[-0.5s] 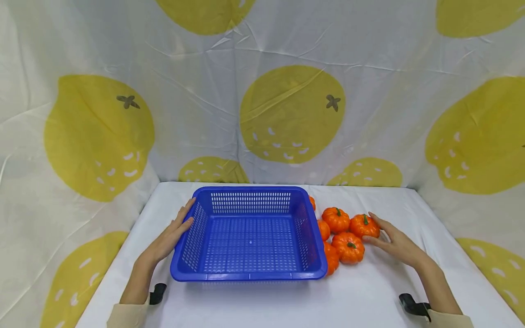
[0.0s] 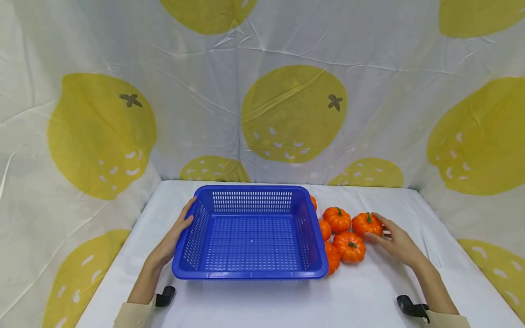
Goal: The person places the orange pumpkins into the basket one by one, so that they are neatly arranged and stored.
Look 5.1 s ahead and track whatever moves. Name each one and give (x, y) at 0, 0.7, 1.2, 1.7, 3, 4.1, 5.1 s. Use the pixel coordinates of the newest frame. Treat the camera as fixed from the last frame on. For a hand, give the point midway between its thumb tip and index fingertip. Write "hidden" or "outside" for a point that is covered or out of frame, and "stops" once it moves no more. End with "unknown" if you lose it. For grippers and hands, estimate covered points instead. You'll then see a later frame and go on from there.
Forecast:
small orange pumpkin: (367, 226) (345, 195) (298, 184) (253, 190) (218, 221) stops
right hand: (376, 225) (355, 191) (304, 181) (258, 188) (225, 219) (229, 210) (337, 176)

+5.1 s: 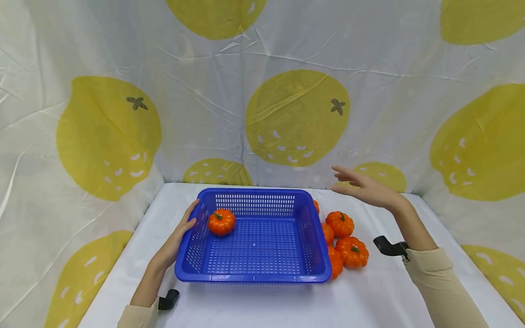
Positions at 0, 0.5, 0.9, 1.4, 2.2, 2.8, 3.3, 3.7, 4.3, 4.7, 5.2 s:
small orange pumpkin: (340, 224) (340, 224) (340, 224) (340, 224) (339, 223) (338, 214) (335, 193) (318, 186) (293, 182) (274, 183) (252, 193)
right hand: (339, 179) (356, 210) (355, 220) (351, 223) (347, 221) (349, 212) (344, 191) (327, 183) (302, 179) (281, 181) (259, 190)

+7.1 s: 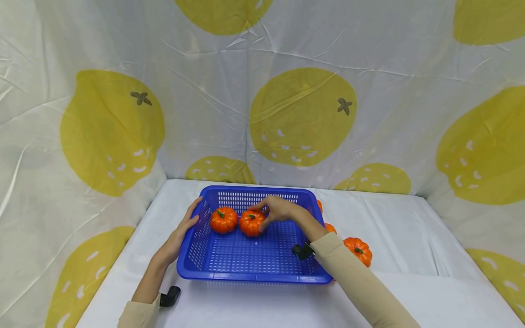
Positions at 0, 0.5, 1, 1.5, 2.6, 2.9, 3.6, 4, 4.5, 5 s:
right hand: (259, 221) (258, 220) (259, 211) (289, 191) (328, 200) (323, 202) stops

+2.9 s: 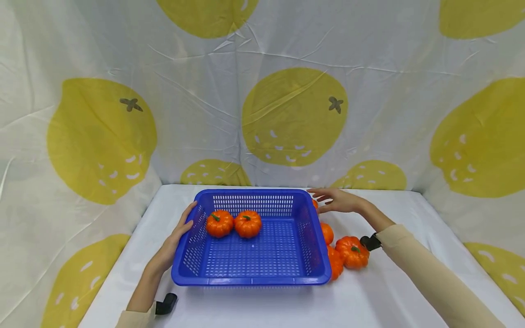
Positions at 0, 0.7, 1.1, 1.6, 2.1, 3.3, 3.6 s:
small orange pumpkin: (315, 205) (315, 205) (316, 206) (316, 207) (318, 206) (319, 205) (322, 192)
right hand: (318, 201) (316, 204) (320, 204) (317, 205) (318, 205) (323, 202) (329, 189)

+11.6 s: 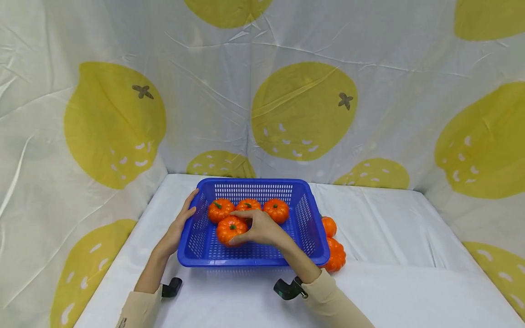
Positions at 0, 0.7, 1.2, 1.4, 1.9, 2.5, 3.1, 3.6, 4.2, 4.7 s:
small orange pumpkin: (232, 231) (229, 242) (227, 242) (224, 242) (220, 242) stops
small orange pumpkin: (328, 227) (328, 227) (328, 227) (328, 227) (328, 227) (328, 227) (328, 227) (328, 227) (347, 221) (348, 222)
right hand: (234, 228) (231, 239) (229, 239) (228, 237) (225, 237) (242, 224) (330, 210) (337, 218) (343, 222) (341, 221)

